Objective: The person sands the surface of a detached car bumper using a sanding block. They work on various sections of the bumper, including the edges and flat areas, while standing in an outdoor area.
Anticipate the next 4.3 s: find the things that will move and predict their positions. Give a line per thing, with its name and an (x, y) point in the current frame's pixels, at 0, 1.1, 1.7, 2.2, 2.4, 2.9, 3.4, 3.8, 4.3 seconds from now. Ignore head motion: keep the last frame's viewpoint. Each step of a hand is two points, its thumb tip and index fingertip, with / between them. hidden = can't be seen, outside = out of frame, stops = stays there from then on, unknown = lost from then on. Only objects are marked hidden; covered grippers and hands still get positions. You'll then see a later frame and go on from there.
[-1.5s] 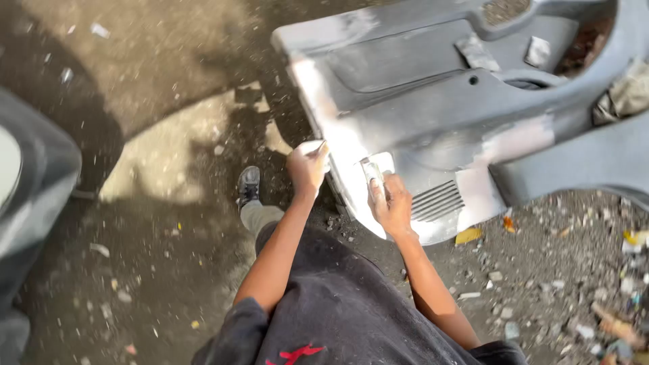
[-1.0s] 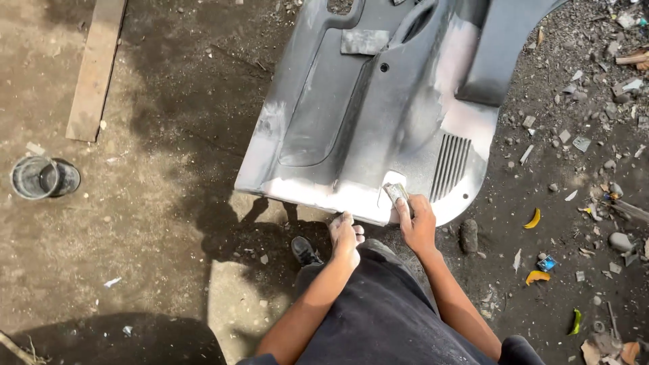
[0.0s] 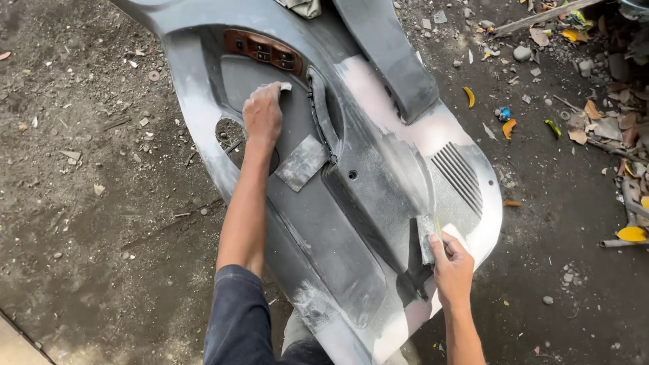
folded gray sandpaper piece: (428, 237) (418, 313) stops
small folded whitish sandpaper piece: (283, 88) (431, 353) (467, 320) (455, 312) (444, 333) (466, 327) (452, 326) (444, 313) (434, 328)
left hand: (271, 98)/(277, 79) (416, 339)/(417, 326) (436, 277)/(430, 248) (437, 270)/(428, 242) (440, 269)/(430, 243) (440, 268)/(428, 240) (432, 252)/(425, 225) (426, 253)/(416, 226) (427, 251)/(415, 226)
right hand: (434, 237)/(431, 233) (423, 339)/(420, 334) (461, 314)/(460, 309) (448, 309)/(446, 307) (434, 328)/(435, 329) (462, 331)/(463, 315) (435, 334)/(443, 320) (424, 321)/(439, 308) (414, 339)/(431, 322)

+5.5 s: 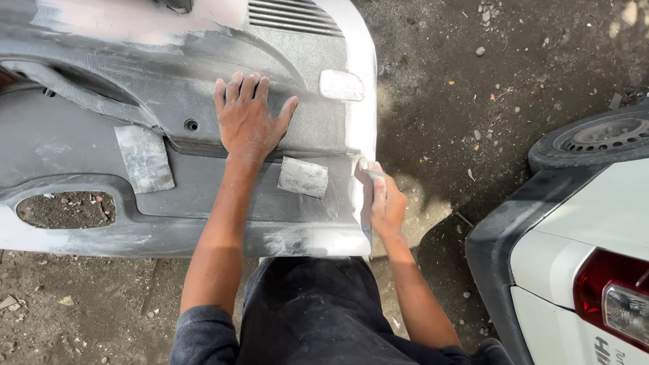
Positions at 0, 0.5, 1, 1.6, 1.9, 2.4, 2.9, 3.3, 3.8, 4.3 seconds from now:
small folded whitish sandpaper piece: (364, 166) (372, 162) (365, 124) (377, 135) (360, 126) (358, 124) (370, 164) (362, 126) (395, 107) (366, 152)
left hand: (294, 102)/(265, 81) (288, 91)/(267, 79) (294, 90)/(268, 77) (288, 86)/(267, 72) (286, 85)/(266, 71) (285, 83)/(262, 70) (304, 82)/(283, 75) (293, 88)/(272, 76) (291, 83)/(271, 71) (284, 81)/(267, 69)
right hand: (379, 178)/(372, 167) (370, 162)/(375, 157) (364, 125)/(370, 123) (372, 134)/(370, 121) (359, 138)/(360, 112) (357, 140)/(357, 117) (371, 177)/(370, 161) (366, 148)/(364, 124) (403, 118)/(402, 98) (362, 159)/(363, 138)

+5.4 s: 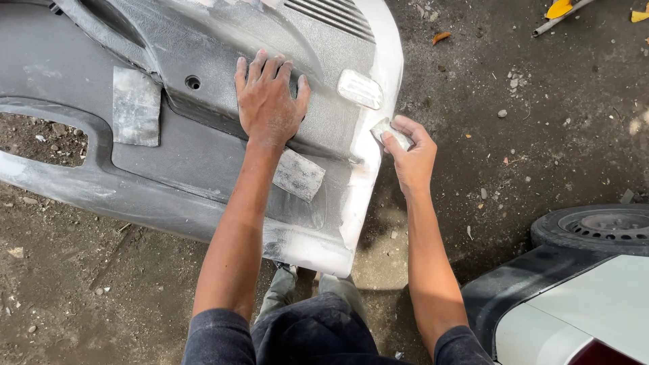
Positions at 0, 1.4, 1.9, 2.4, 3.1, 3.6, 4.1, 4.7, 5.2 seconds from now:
small folded whitish sandpaper piece: (390, 135) (384, 115) (374, 167) (373, 145) (369, 156) (372, 163) (367, 127) (378, 173) (382, 123)
left hand: (303, 80)/(289, 64) (302, 80)/(285, 63) (299, 74)/(284, 60) (299, 78)/(285, 64) (295, 73)/(281, 59) (292, 72)/(277, 60) (293, 78)/(277, 63) (289, 72)/(278, 59) (293, 79)/(278, 64)
right hand: (386, 134)/(395, 120) (377, 117)/(384, 121) (380, 159)/(385, 161) (367, 154)/(371, 137) (362, 166)/(370, 147) (361, 182)/(368, 160) (360, 139)/(363, 122) (369, 165)/(375, 167) (373, 118)/(381, 130)

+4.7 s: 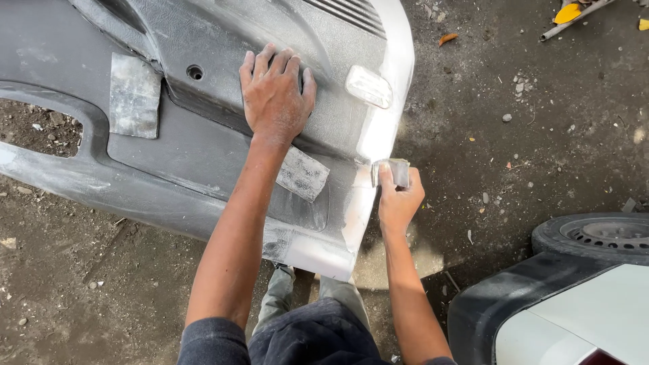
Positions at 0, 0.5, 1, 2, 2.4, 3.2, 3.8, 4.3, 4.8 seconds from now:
small folded whitish sandpaper piece: (391, 173) (397, 123) (393, 170) (412, 108) (411, 119) (407, 129) (402, 123) (409, 116) (426, 95)
right hand: (383, 165)/(388, 167) (388, 118)/(396, 130) (386, 160)/(389, 164) (400, 118)/(401, 122) (401, 123)/(398, 126) (399, 132)/(395, 133) (390, 130)/(396, 133) (399, 113)/(403, 121) (418, 93)/(422, 88)

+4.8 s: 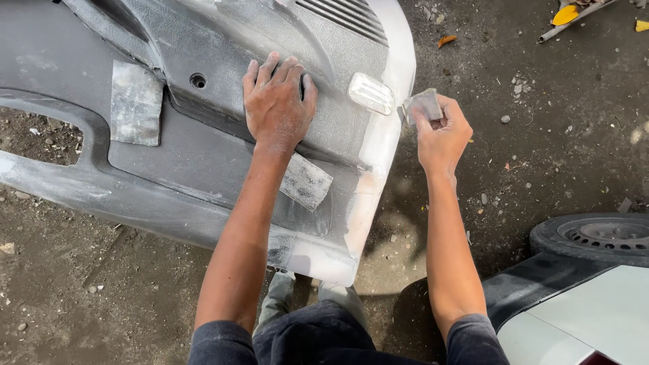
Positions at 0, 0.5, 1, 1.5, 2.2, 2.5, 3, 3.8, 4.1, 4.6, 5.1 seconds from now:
small folded whitish sandpaper piece: (422, 107) (348, 160) (346, 161) (349, 145) (349, 175) (398, 158) (357, 130) (345, 121) (344, 128) (338, 152) (349, 134)
right hand: (413, 106)/(417, 100) (355, 169)/(355, 147) (353, 162)/(356, 145) (346, 151)/(355, 127) (355, 167)/(362, 145) (405, 154)/(395, 151) (364, 144)/(364, 141) (359, 145)/(363, 129) (359, 148)/(364, 133) (350, 163)/(356, 143) (358, 145)/(362, 131)

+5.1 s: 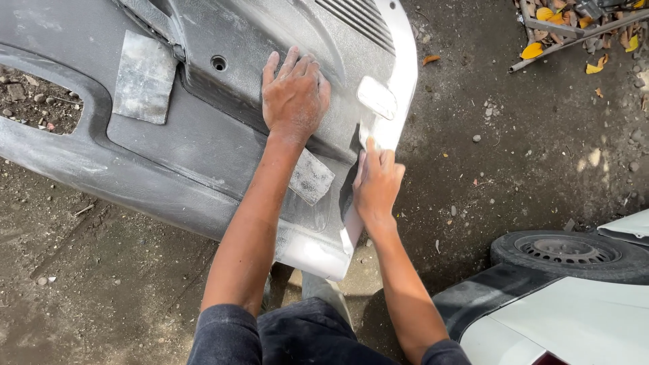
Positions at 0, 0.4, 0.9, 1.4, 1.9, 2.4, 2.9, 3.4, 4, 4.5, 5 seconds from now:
folded gray sandpaper piece: (311, 176) (311, 176) (311, 176) (311, 176) (311, 176) (311, 176) (366, 187) (427, 184) (434, 179) (383, 154) (370, 133)
small folded whitish sandpaper piece: (367, 135) (383, 119) (367, 178) (365, 120) (411, 143) (426, 104) (398, 105) stops
left hand: (321, 78)/(315, 65) (322, 80)/(315, 65) (321, 75)/(316, 63) (320, 80)/(316, 69) (325, 74)/(320, 65) (314, 150)/(276, 148) (370, 192)/(347, 180) (424, 199)/(408, 172) (433, 195)/(419, 164) (315, 117)/(258, 120) (315, 97)/(262, 99)
right hand: (366, 147)/(370, 134) (391, 134)/(385, 131) (364, 186)/(367, 166) (372, 134)/(374, 119) (398, 154)/(399, 143) (390, 88)/(383, 77) (409, 143)/(397, 131) (433, 180)/(421, 177) (443, 182)/(430, 171) (397, 158)/(392, 145) (383, 152)/(376, 141)

